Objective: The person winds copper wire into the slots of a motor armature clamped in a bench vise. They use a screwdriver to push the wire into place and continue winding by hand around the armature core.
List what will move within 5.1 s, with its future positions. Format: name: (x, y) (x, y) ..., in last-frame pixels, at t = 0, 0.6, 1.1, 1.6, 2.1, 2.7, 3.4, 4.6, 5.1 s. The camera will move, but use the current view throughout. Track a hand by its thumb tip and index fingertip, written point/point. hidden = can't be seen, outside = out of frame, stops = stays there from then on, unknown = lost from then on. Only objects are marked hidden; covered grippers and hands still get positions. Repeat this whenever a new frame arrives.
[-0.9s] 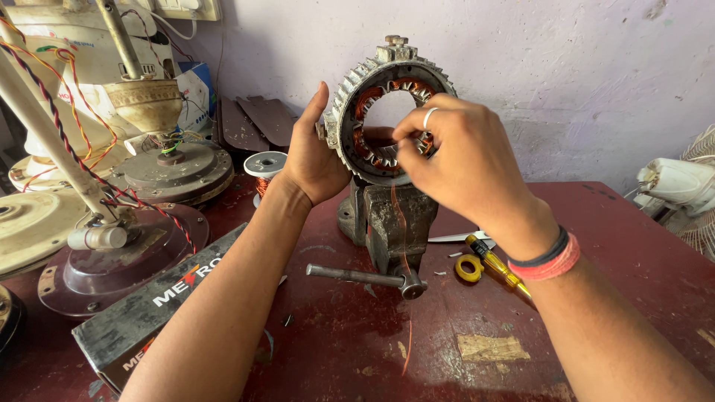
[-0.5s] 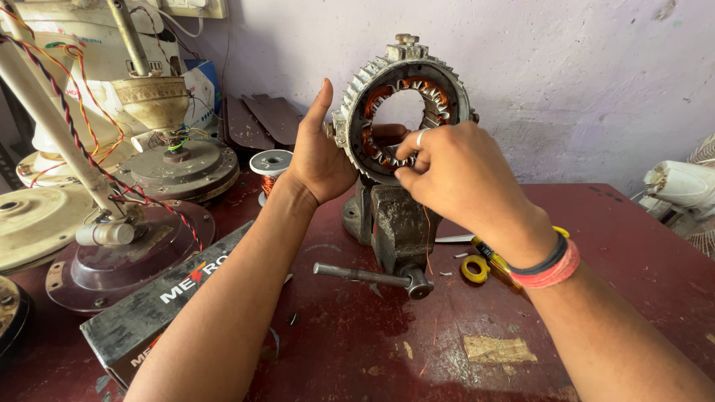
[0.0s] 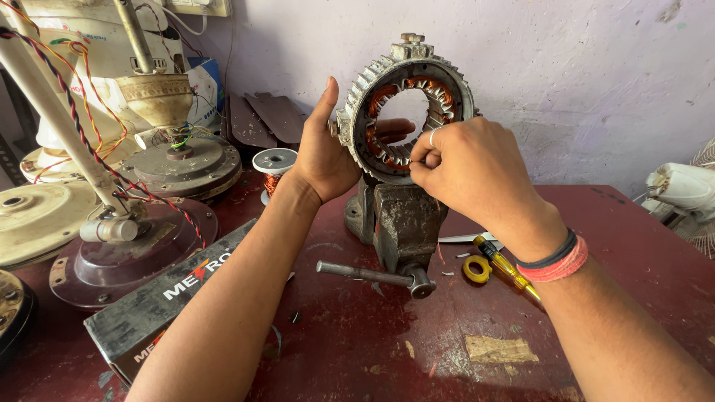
thin copper wire strand: (439, 246) (440, 238) (439, 228) (445, 226) (446, 226) (466, 224) (461, 231) (423, 218) (422, 225)
left hand: (325, 79)/(395, 95) (324, 81)/(392, 98) (348, 130)/(384, 126) (389, 188)/(387, 147) (415, 164)/(388, 132) (408, 163)/(380, 131) (409, 165)/(379, 129) (407, 166)/(382, 138) (408, 165)/(386, 141)
right hand: (418, 163)/(418, 164) (420, 165)/(422, 165) (421, 168)/(421, 165) (426, 169)/(423, 165) (424, 168)/(425, 163) (452, 157)/(452, 153) (437, 161)/(434, 153) (443, 171)/(443, 169) (441, 182)/(445, 182)

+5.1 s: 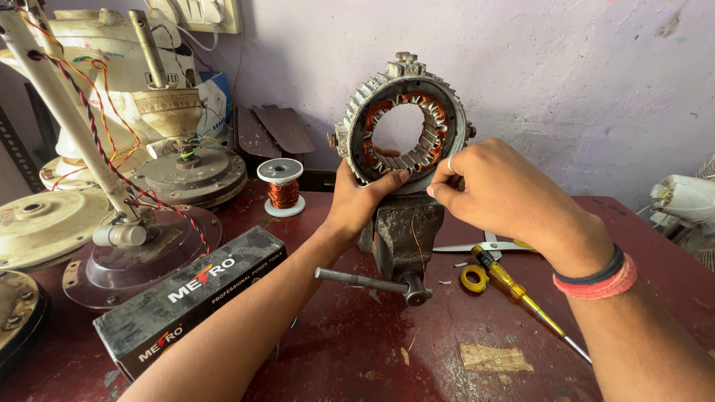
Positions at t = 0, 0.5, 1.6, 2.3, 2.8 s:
thin copper wire strand: (414, 232) (411, 236) (408, 237) (426, 218) (434, 228)
right hand: (433, 191)/(437, 191) (432, 193)/(433, 194) (457, 176)/(441, 160) (425, 170)/(426, 166) (434, 145)/(433, 142)

